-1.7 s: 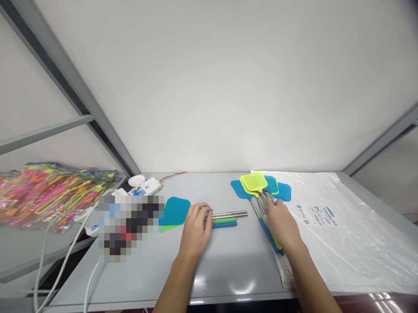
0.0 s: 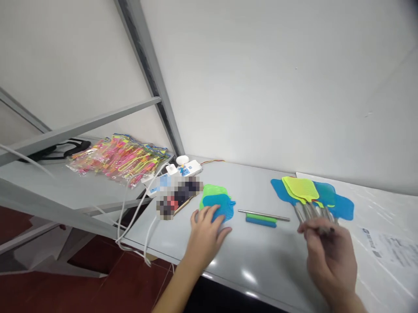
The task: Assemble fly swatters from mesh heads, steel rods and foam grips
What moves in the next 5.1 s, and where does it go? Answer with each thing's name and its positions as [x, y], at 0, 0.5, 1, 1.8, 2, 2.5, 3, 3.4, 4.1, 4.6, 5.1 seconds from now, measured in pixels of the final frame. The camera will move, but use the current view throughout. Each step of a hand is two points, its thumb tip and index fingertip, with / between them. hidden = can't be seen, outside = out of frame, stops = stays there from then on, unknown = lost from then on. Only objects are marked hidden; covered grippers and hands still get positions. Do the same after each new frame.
blue mesh swatter head: [219, 206] [215, 217] [217, 220] [217, 220] [217, 220] [217, 220] [217, 220] [217, 220] [212, 223] [217, 231] [205, 233]
telescopic steel rod: [320, 230] [365, 252] [362, 258] [350, 219] [325, 214] [300, 216] [279, 232] [233, 225] [166, 221] [185, 193] [204, 153]
blue foam grip: [261, 223] [261, 223] [260, 234] [272, 234] [270, 233] [275, 234] [264, 240] [235, 233] [166, 259] [190, 224] [206, 177]
left hand: [227, 227]/[226, 219] [253, 227]/[252, 219] [257, 236]/[259, 235] [277, 234]/[283, 227] [276, 234]/[282, 228] [276, 235]/[283, 237] [266, 244]/[268, 253] [233, 236]/[237, 246] [169, 231]/[178, 227] [189, 197]/[194, 206] [208, 151]/[211, 162]
right hand: [309, 230]/[311, 225] [337, 246]/[338, 249] [334, 244]/[338, 246] [337, 208]/[344, 211] [312, 207]/[317, 212] [290, 217]/[288, 223] [307, 193]/[296, 219] [253, 189]/[243, 211] [201, 224]/[200, 206] [209, 253]/[208, 214] [202, 261]/[205, 218]

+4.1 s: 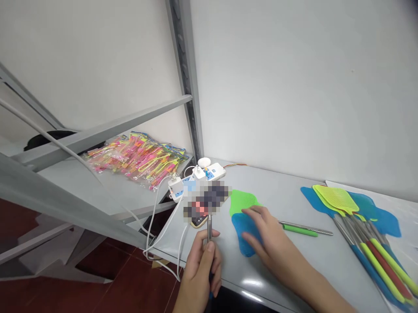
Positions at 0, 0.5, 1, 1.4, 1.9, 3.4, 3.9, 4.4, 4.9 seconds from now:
blue mesh swatter head: [246, 231] [245, 239] [233, 242] [236, 249] [373, 195] [368, 208] [373, 211] [360, 214] outside
telescopic steel rod: [210, 230] [226, 198] [252, 154] [254, 159] [313, 209] [340, 234] [344, 237] [333, 248] outside
blue foam grip: [210, 274] [230, 233] [248, 182] [250, 188] [285, 233] [311, 263] [309, 267] [307, 272] hidden
left hand: [213, 241]/[217, 236] [228, 203]/[233, 213] [255, 153]/[255, 166] [259, 161]/[257, 172] [313, 212]/[317, 228] [337, 237]/[344, 257] [346, 238]/[345, 258] [343, 242]/[355, 261] outside
right hand: [245, 234]/[240, 213] [247, 266]/[240, 221] [243, 276]/[238, 226] [239, 270]/[237, 224] [408, 197]/[411, 212] [387, 213]/[398, 235] [389, 216]/[398, 236] [356, 231]/[372, 253] outside

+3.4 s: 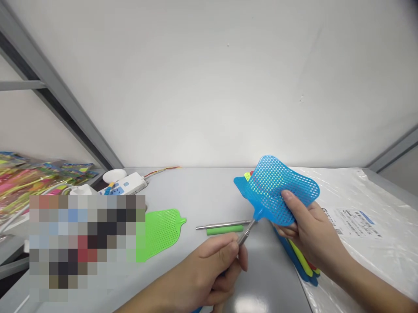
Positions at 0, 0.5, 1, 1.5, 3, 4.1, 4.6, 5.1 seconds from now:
blue mesh swatter head: [281, 190] [282, 192] [272, 201] [372, 269] hidden hidden hidden hidden
telescopic steel rod: [244, 237] [244, 240] [231, 262] outside hidden hidden hidden hidden
blue foam grip: [204, 301] [197, 312] outside hidden hidden hidden hidden hidden
left hand: [239, 243]/[246, 269] [243, 243]/[245, 272] [242, 248]/[252, 274] outside unknown
right hand: [281, 194]/[296, 216] [280, 198]/[293, 218] [250, 229]/[272, 250] [311, 289]/outside unknown

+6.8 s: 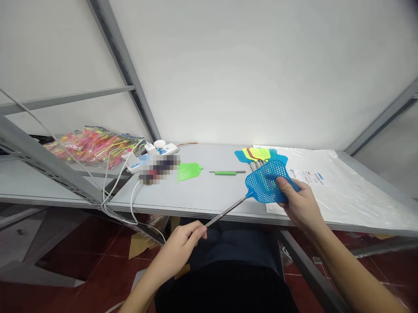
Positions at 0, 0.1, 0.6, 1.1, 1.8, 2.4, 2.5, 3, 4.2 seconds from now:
blue mesh swatter head: [269, 182] [271, 183] [265, 192] [233, 137] [262, 149] [258, 151] stops
telescopic steel rod: [226, 211] [229, 215] [230, 219] [244, 170] [268, 166] stops
blue foam grip: hidden hidden hidden [250, 190] [273, 177] hidden hidden hidden hidden
green foam grip: [225, 174] [225, 174] [225, 174] [225, 174] [225, 174] [225, 174] [223, 174] [221, 173] [209, 185]
left hand: [206, 227]/[207, 243] [206, 228]/[207, 243] [218, 225]/[217, 243] [245, 188]/[250, 181] [195, 173]/[196, 172] [194, 175]/[194, 173] [195, 176]/[194, 174] [201, 179]/[200, 182] [202, 185]/[207, 182]
right hand: [278, 178]/[275, 183] [278, 179]/[276, 185] [276, 184]/[272, 191] [251, 199]/[248, 188] [269, 171]/[270, 168] [238, 169]/[239, 170] [229, 170]/[231, 172] [221, 173]/[223, 173] unknown

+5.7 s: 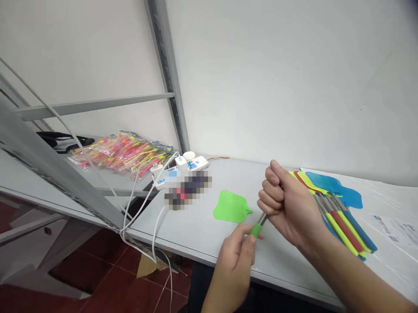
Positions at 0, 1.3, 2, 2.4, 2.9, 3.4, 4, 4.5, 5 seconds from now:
green mesh swatter head: [232, 207] [231, 205] [333, 186] [371, 205] [371, 205] [367, 204] [399, 210] outside [385, 210]
telescopic steel rod: [270, 207] [218, 201] [282, 226] [293, 229] [294, 230] [293, 230] [301, 235] [330, 230] [323, 241]
green foam grip: [255, 232] [215, 226] [259, 244] [273, 238] [275, 239] [274, 239] [278, 244] [280, 259] [283, 279]
left hand: [252, 233]/[261, 236] [216, 221]/[222, 221] [271, 238]/[273, 234] [278, 241]/[284, 229] [278, 243]/[285, 232] [277, 245]/[284, 233] [285, 248]/[291, 237] [309, 240]/[314, 231] [322, 245]/[320, 260]
right hand: [274, 159]/[277, 183] [229, 221]/[231, 187] [329, 195]/[331, 184] [376, 214]/[368, 211] [377, 216]/[371, 212] [371, 213]/[366, 210] [367, 219]/[371, 235] [390, 222]/[395, 240] [344, 224]/[353, 246]

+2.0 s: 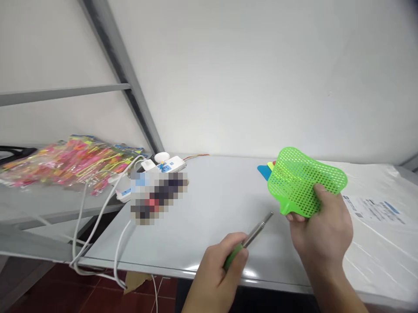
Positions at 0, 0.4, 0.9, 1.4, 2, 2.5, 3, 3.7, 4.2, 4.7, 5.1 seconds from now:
green mesh swatter head: [304, 182] [339, 197] [340, 197] [336, 197] [365, 202] [402, 205] [353, 201] [312, 198] [357, 174] outside outside
telescopic steel rod: [258, 230] [270, 228] [271, 229] [271, 229] [276, 236] [301, 229] [295, 242] [277, 263] [290, 245] [311, 235] [320, 222]
green foam grip: [233, 257] [247, 245] [250, 245] [248, 246] [249, 254] [248, 275] [247, 305] hidden hidden hidden hidden
left hand: [246, 247]/[250, 239] [256, 245]/[262, 230] [256, 247]/[263, 232] [256, 248]/[262, 234] [261, 255]/[267, 240] [284, 244]/[289, 231] [296, 248]/[296, 262] [266, 287]/outside [267, 288]/outside [267, 294]/outside [267, 295]/outside
right hand: [300, 191]/[302, 178] [344, 205]/[337, 203] [346, 208]/[340, 203] [340, 205]/[336, 201] [337, 214]/[341, 229] [358, 214]/[362, 231] [316, 220]/[326, 242] [283, 229]/[279, 240] [288, 218]/[283, 242] [319, 205]/[308, 223] [317, 215]/[303, 236]

